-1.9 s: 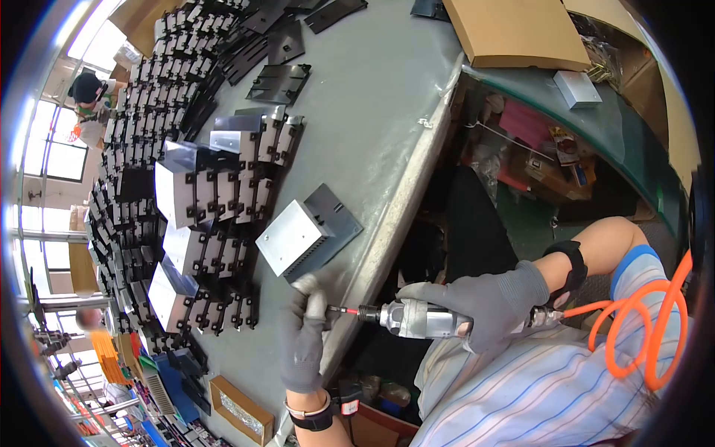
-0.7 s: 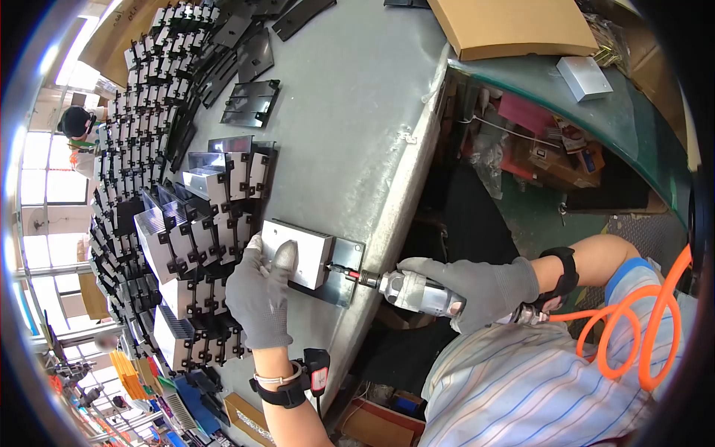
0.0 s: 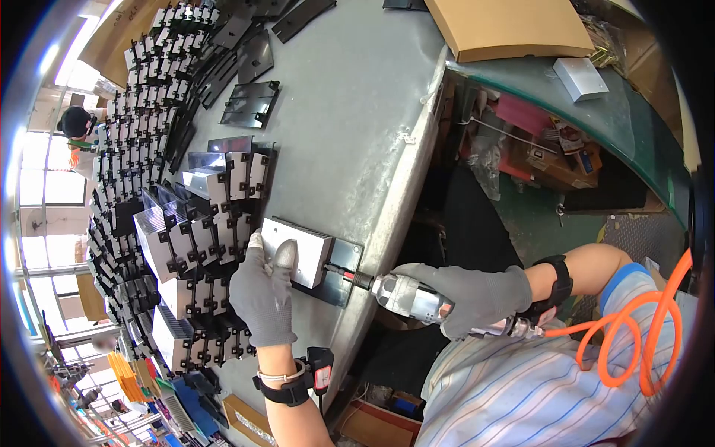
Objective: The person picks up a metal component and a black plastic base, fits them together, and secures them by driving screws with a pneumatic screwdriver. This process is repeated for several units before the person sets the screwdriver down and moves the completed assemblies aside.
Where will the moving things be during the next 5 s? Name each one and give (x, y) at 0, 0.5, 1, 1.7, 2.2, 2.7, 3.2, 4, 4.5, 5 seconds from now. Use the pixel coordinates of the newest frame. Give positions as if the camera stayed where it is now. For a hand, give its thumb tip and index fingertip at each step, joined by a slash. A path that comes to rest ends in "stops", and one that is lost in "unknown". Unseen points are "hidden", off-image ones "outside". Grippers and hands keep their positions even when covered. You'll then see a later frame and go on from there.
silver pneumatic screwdriver: (422, 302) (482, 304) (468, 318) (436, 367) (427, 362) (427, 366) (458, 334) (504, 295) (491, 314) (433, 321)
aluminium heat sink with black base: (304, 257) (343, 319) hidden hidden hidden hidden hidden hidden hidden hidden
aluminium heat sink with black base: (154, 248) (154, 248) (154, 248) (154, 248) (154, 248) (154, 248) (154, 239) (319, 220) stops
aluminium heat sink with black base: hidden hidden hidden hidden hidden hidden hidden (172, 233) (241, 312) (294, 304)
left hand: (290, 243)/(258, 241) (327, 309)/(286, 293) (359, 362)/(370, 337) (295, 351)/(320, 338) (296, 350)/(321, 338) (280, 353)/(309, 314) (173, 259)/(157, 224) (189, 265)/(139, 224) (280, 362)/(204, 311) (308, 312)/(253, 292)
right hand: (445, 330)/(400, 279) (507, 333)/(460, 281) (494, 348)/(446, 296) (474, 383)/(405, 340) (470, 385)/(399, 334) (471, 393)/(382, 361) (496, 362)/(405, 316) (545, 343)/(450, 262) (521, 350)/(446, 288) (463, 347)/(404, 305)

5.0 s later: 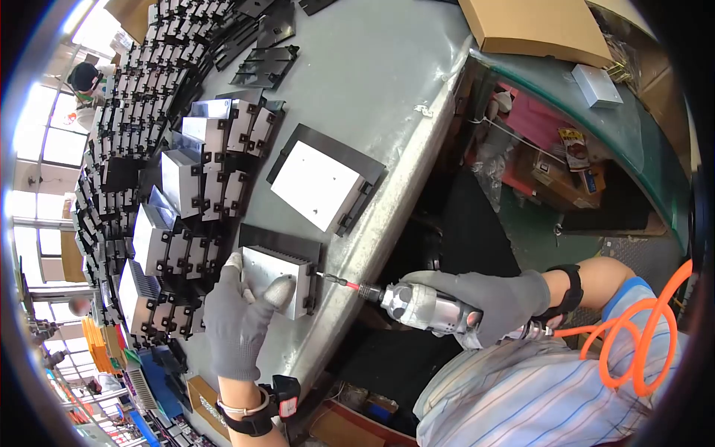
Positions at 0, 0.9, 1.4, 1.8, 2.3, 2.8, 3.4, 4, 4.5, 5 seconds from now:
silver pneumatic screwdriver: (436, 310) (426, 306) (419, 367) (410, 370) (398, 375) (415, 373) (426, 369) stops
left hand: (294, 282)/(234, 257) (298, 279)/(243, 251) (281, 351)/(287, 330) (258, 349)/(300, 329) (257, 357)/(307, 339) (283, 370)/(321, 354) (278, 348)/(324, 345) (293, 347)/(324, 345) (280, 345)/(318, 344) (280, 351)/(308, 338)
right hand: (468, 342)/(404, 289) (461, 344)/(402, 292) (460, 395)/(385, 340) (451, 393)/(380, 343) (444, 394)/(367, 345) (455, 392)/(370, 349) (470, 388)/(385, 352) (468, 399)/(392, 355) (466, 386)/(388, 343) (473, 395)/(409, 350)

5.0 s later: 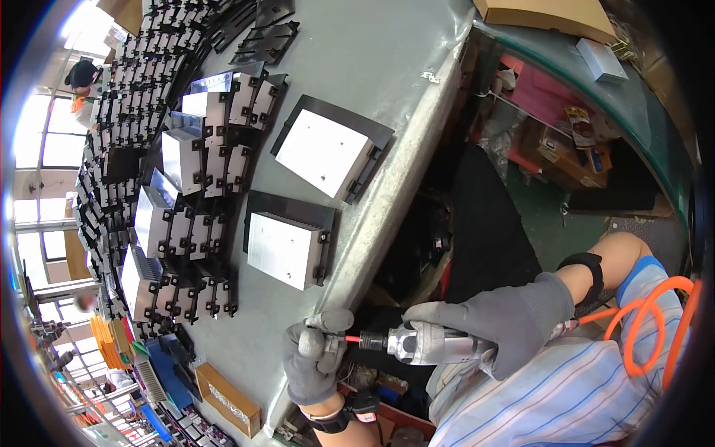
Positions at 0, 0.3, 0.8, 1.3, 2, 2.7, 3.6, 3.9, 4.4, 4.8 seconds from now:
silver pneumatic screwdriver: (445, 345) (452, 320) (444, 305) (452, 349) (439, 356) (432, 355) (435, 344) (439, 307) (431, 308) (449, 309)
left hand: (288, 330)/(317, 315) (271, 330)/(292, 297) (306, 321)/(301, 308) (309, 338)/(313, 313) (268, 350)/(311, 343) (267, 337)/(304, 326) (295, 329)/(313, 312) (265, 271)/(232, 259) (281, 255)/(251, 243) (238, 287)/(240, 260)
right hand: (491, 371)/(423, 324) (492, 349)/(420, 298) (488, 336)/(412, 285) (496, 373)/(414, 324) (483, 383)/(401, 330) (478, 372)/(394, 324) (481, 368)/(408, 319) (478, 338)/(415, 284) (464, 343)/(408, 285) (489, 343)/(422, 284)

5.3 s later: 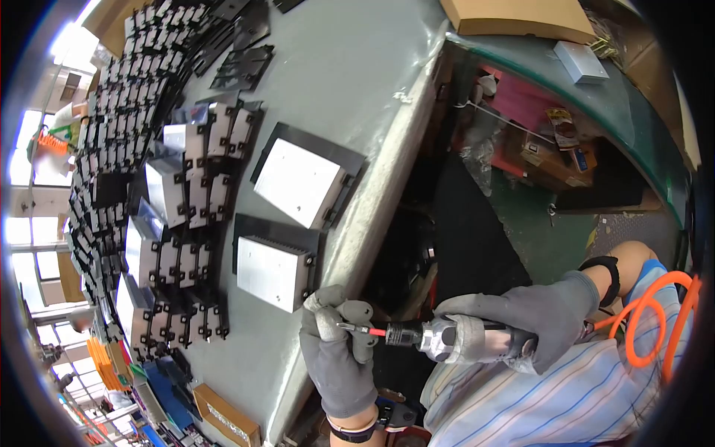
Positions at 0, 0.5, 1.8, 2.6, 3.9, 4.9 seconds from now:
silver pneumatic screwdriver: (480, 341) (479, 310) (494, 292) (464, 229) (462, 305) (465, 294)
left hand: (320, 308)/(337, 291) (269, 282)/(292, 275) (369, 269)/(351, 286) (319, 181)/(262, 156) (272, 265)/(307, 267) (311, 253)/(319, 247)
right hand: (522, 362)/(442, 308) (524, 336)/(441, 283) (533, 314)/(447, 267) (500, 267)/(435, 211) (510, 331)/(424, 275) (504, 321)/(426, 269)

